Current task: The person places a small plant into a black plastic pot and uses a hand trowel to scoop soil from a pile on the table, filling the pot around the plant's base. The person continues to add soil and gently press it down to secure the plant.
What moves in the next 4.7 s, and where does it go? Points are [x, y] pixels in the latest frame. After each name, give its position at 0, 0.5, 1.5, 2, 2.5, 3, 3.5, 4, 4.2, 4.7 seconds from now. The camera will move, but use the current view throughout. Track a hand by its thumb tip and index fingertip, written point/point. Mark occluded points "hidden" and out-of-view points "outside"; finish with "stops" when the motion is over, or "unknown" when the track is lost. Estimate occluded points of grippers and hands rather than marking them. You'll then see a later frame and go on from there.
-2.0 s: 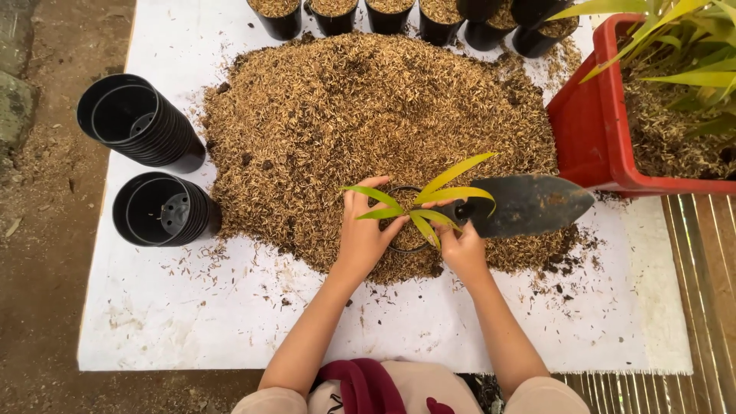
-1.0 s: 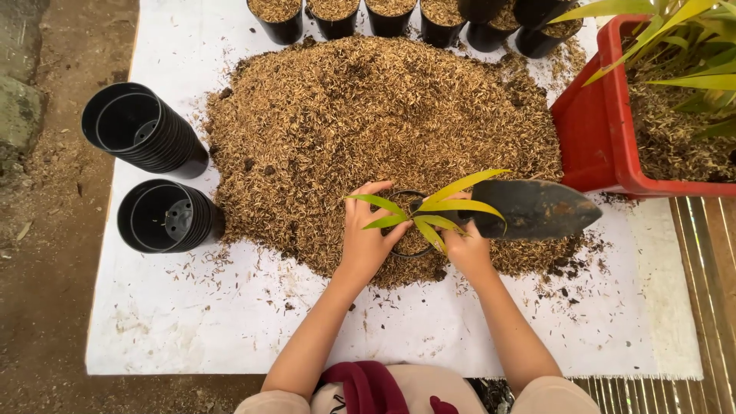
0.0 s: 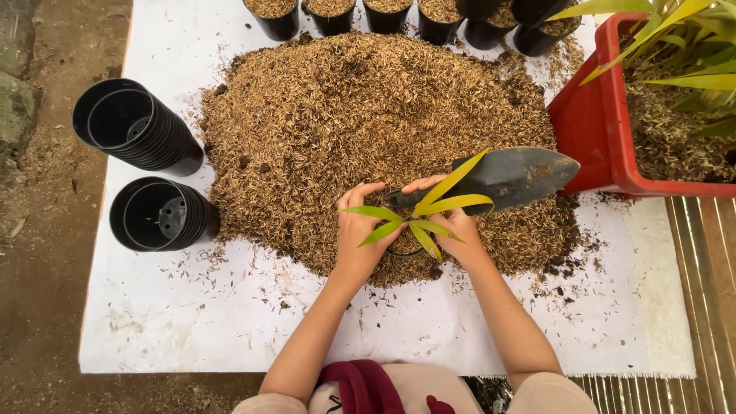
dark metal hand trowel: [495, 182] [493, 172] [509, 191] [513, 210] [517, 230] [497, 226] [488, 232] [498, 235] [488, 233] [478, 241]
left hand: [403, 223]/[393, 221] [399, 223]/[391, 223] [398, 222]/[391, 221] [400, 220]/[392, 220] [401, 220]/[393, 220] [401, 222]/[392, 222] [403, 233]/[395, 207] [410, 278]/[375, 197] [412, 267]/[376, 196] [414, 262]/[377, 195]
right hand: [418, 195]/[417, 192] [421, 195]/[425, 186] [443, 219]/[437, 214] [440, 227]/[439, 217] [436, 239]/[431, 247] [423, 240]/[418, 238] [428, 258]/[429, 254] [420, 243]/[420, 232] [428, 241]/[418, 237] [400, 237]/[397, 239]

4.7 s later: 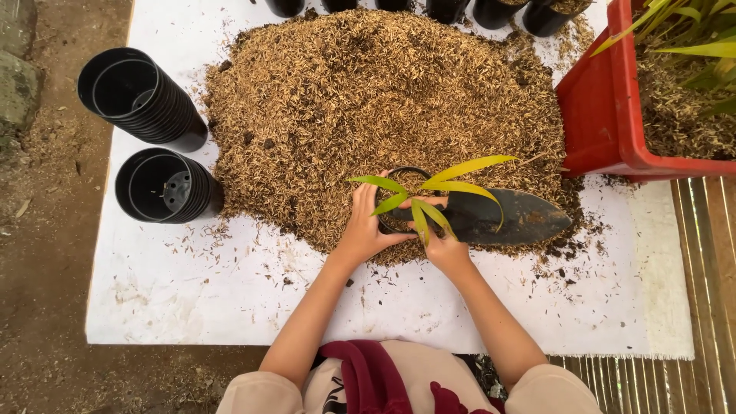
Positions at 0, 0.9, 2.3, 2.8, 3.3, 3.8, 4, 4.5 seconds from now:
dark metal hand trowel: [483, 215] [540, 216] [470, 131] [476, 137] [461, 131] [466, 139] [464, 146] [458, 140]
left hand: [418, 239]/[382, 172] [415, 238]/[385, 183] [397, 234]/[385, 173] stops
right hand: [405, 211]/[402, 213] [460, 201]/[473, 188] [410, 172]/[410, 162] [416, 176]/[417, 163] [401, 182]/[400, 169] [398, 177]/[396, 163] [418, 190]/[419, 179] [406, 188]/[404, 175]

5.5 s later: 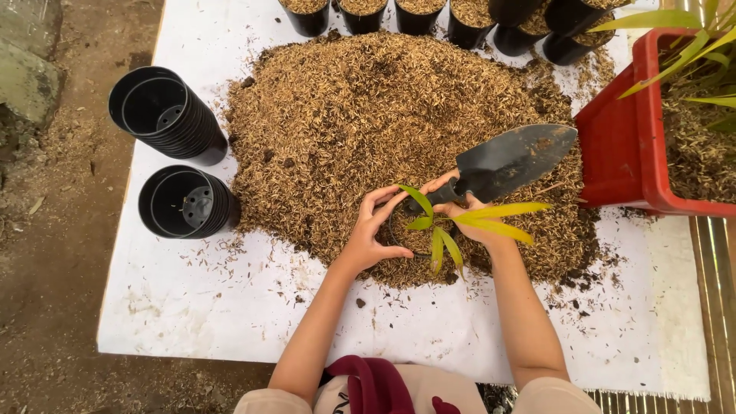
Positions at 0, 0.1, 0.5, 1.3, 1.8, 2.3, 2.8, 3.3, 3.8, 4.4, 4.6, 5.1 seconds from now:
dark metal hand trowel: [498, 168] [505, 167] [527, 177] [535, 196] [515, 182] [501, 174] [494, 174] [547, 189] [533, 190] [539, 189] [527, 187] [537, 218]
right hand: [443, 210]/[458, 202] [420, 194]/[425, 184] [451, 204]/[455, 190] [443, 205]/[445, 192] [426, 198]/[435, 190] [428, 204]/[439, 197] [423, 207]/[433, 197] [468, 196]/[478, 186] [452, 208]/[463, 198] [460, 219]/[467, 214] [454, 226]/[458, 219] [452, 239]/[456, 228]

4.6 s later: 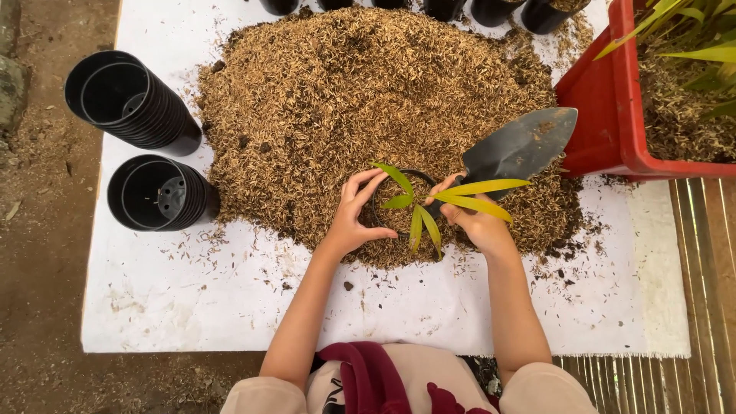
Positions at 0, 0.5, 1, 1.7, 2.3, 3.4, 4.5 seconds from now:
dark metal hand trowel: [506, 156] [518, 188] [497, 202] [494, 223] [477, 233] [505, 194] [512, 191]
right hand: [436, 202]/[439, 193] [434, 215]/[438, 203] [426, 222]/[425, 211] [416, 231]/[421, 220] [398, 226]/[403, 224] [429, 207]/[425, 196] [427, 199]/[430, 177]

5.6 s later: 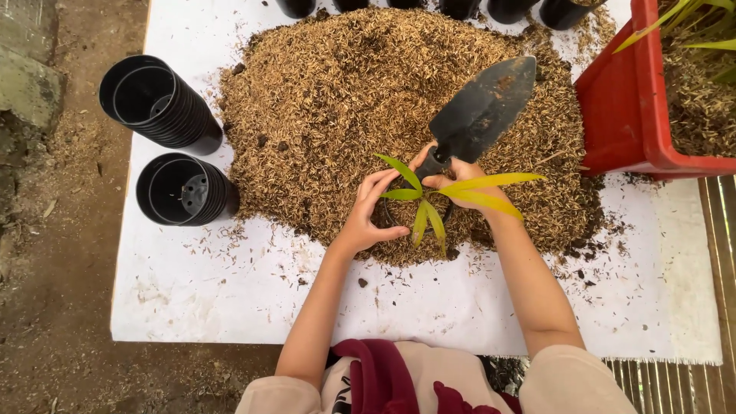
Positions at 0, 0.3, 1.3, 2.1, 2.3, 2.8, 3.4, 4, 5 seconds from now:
dark metal hand trowel: [475, 121] [465, 113] [461, 124] [540, 178] [521, 192] [557, 181] [502, 163] [498, 159] [524, 152]
right hand: [430, 184]/[427, 173] [416, 178]/[409, 162] [403, 182]/[398, 158] [451, 195]/[460, 198] [441, 205]/[436, 191] [491, 211]/[494, 201] [504, 204]/[517, 193] [534, 178]/[541, 163] [551, 152]/[555, 149]

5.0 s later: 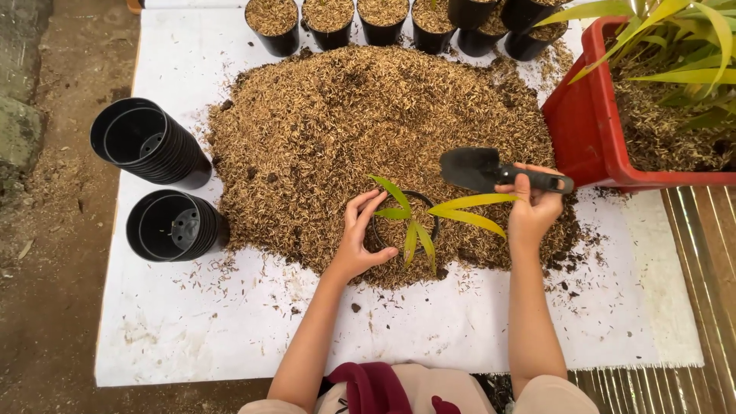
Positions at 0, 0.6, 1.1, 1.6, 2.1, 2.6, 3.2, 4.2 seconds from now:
dark metal hand trowel: [500, 174] [483, 178] [482, 173] [456, 163] [506, 157] [483, 171] [466, 172] [498, 197]
right hand: [525, 173]/[528, 170] [498, 173]/[501, 169] [512, 176]/[512, 170] [485, 162]/[484, 159] [531, 162]/[531, 159] [508, 175]/[502, 173] [502, 162]/[487, 167] [545, 192]/[525, 194]

